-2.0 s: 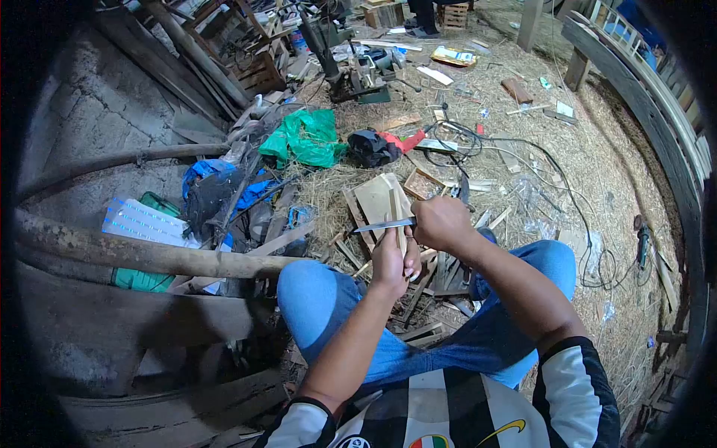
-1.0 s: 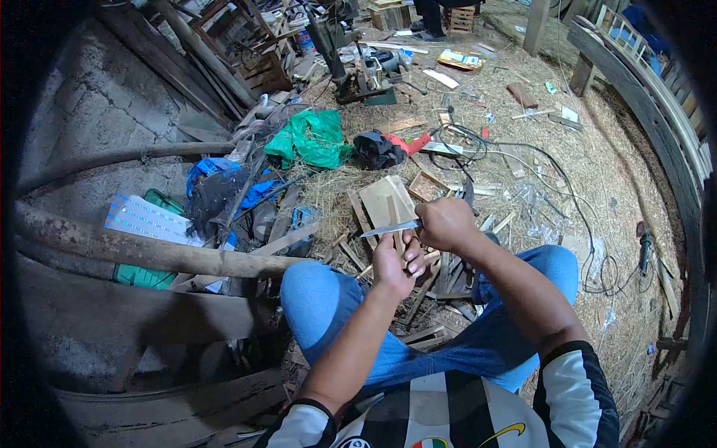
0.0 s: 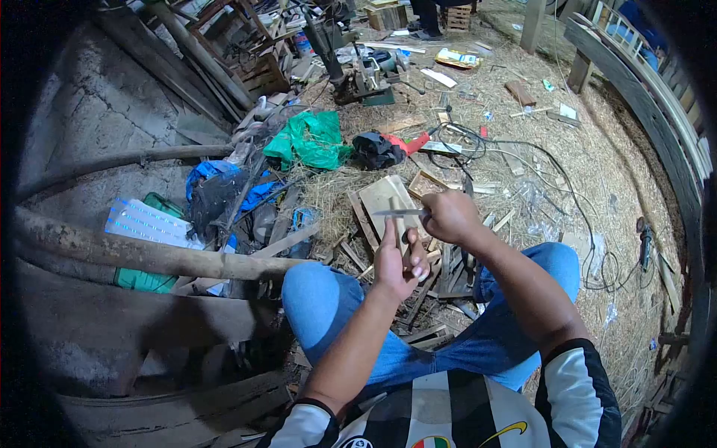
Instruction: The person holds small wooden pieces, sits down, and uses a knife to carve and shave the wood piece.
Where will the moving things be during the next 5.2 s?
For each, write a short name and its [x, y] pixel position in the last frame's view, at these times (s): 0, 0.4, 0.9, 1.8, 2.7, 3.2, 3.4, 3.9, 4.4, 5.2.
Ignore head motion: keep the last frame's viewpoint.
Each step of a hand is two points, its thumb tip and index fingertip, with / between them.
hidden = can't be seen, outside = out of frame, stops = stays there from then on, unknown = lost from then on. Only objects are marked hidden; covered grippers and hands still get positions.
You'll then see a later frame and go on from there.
steel-bladed knife: [409, 213] [403, 231] [424, 196] [431, 169] [423, 172] [421, 175] [435, 160] [426, 182] [398, 226] [403, 225]
small wooden stick: [399, 230] [403, 234] [413, 240] [417, 238] [407, 242] [375, 215] [400, 226] [403, 237] [389, 228] [396, 228]
left hand: [384, 220]/[413, 238] [390, 224]/[414, 248] [398, 224]/[428, 236] [412, 225]/[423, 226] [394, 222]/[418, 234] [356, 216]/[376, 211] [347, 222]/[384, 215] [395, 225]/[417, 238] [384, 224]/[399, 236] [393, 224]/[404, 245]
right hand: [429, 217]/[433, 211] [423, 231]/[427, 225] [440, 201]/[442, 200] [412, 199]/[419, 207] [409, 195]/[412, 206] [404, 203]/[412, 220] [417, 183]/[416, 195] [412, 197]/[415, 202] [420, 227]/[425, 221] [427, 216]/[429, 213]

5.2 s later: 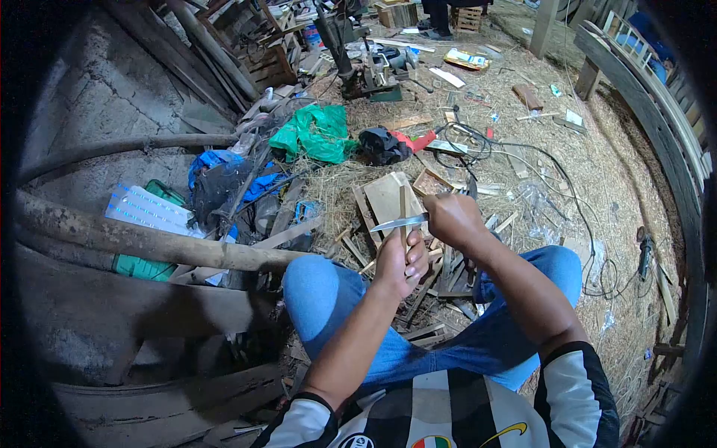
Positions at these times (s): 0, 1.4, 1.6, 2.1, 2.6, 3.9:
steel-bladed knife: [410, 221] [407, 221] [446, 182] [414, 193] [450, 157] [396, 223]
small wooden stick: [403, 223] [413, 233] [425, 234] [370, 216] [416, 236] [395, 219]
left hand: [401, 219]/[411, 241] [405, 221]/[423, 241] [414, 225]/[431, 247] [358, 219]/[375, 213] [362, 222]/[412, 206] [386, 215]/[405, 229]
right hand: [434, 213]/[436, 210] [431, 221]/[434, 217] [458, 193]/[460, 193] [402, 210]/[405, 227] [425, 187]/[429, 195] [426, 227]/[434, 222]

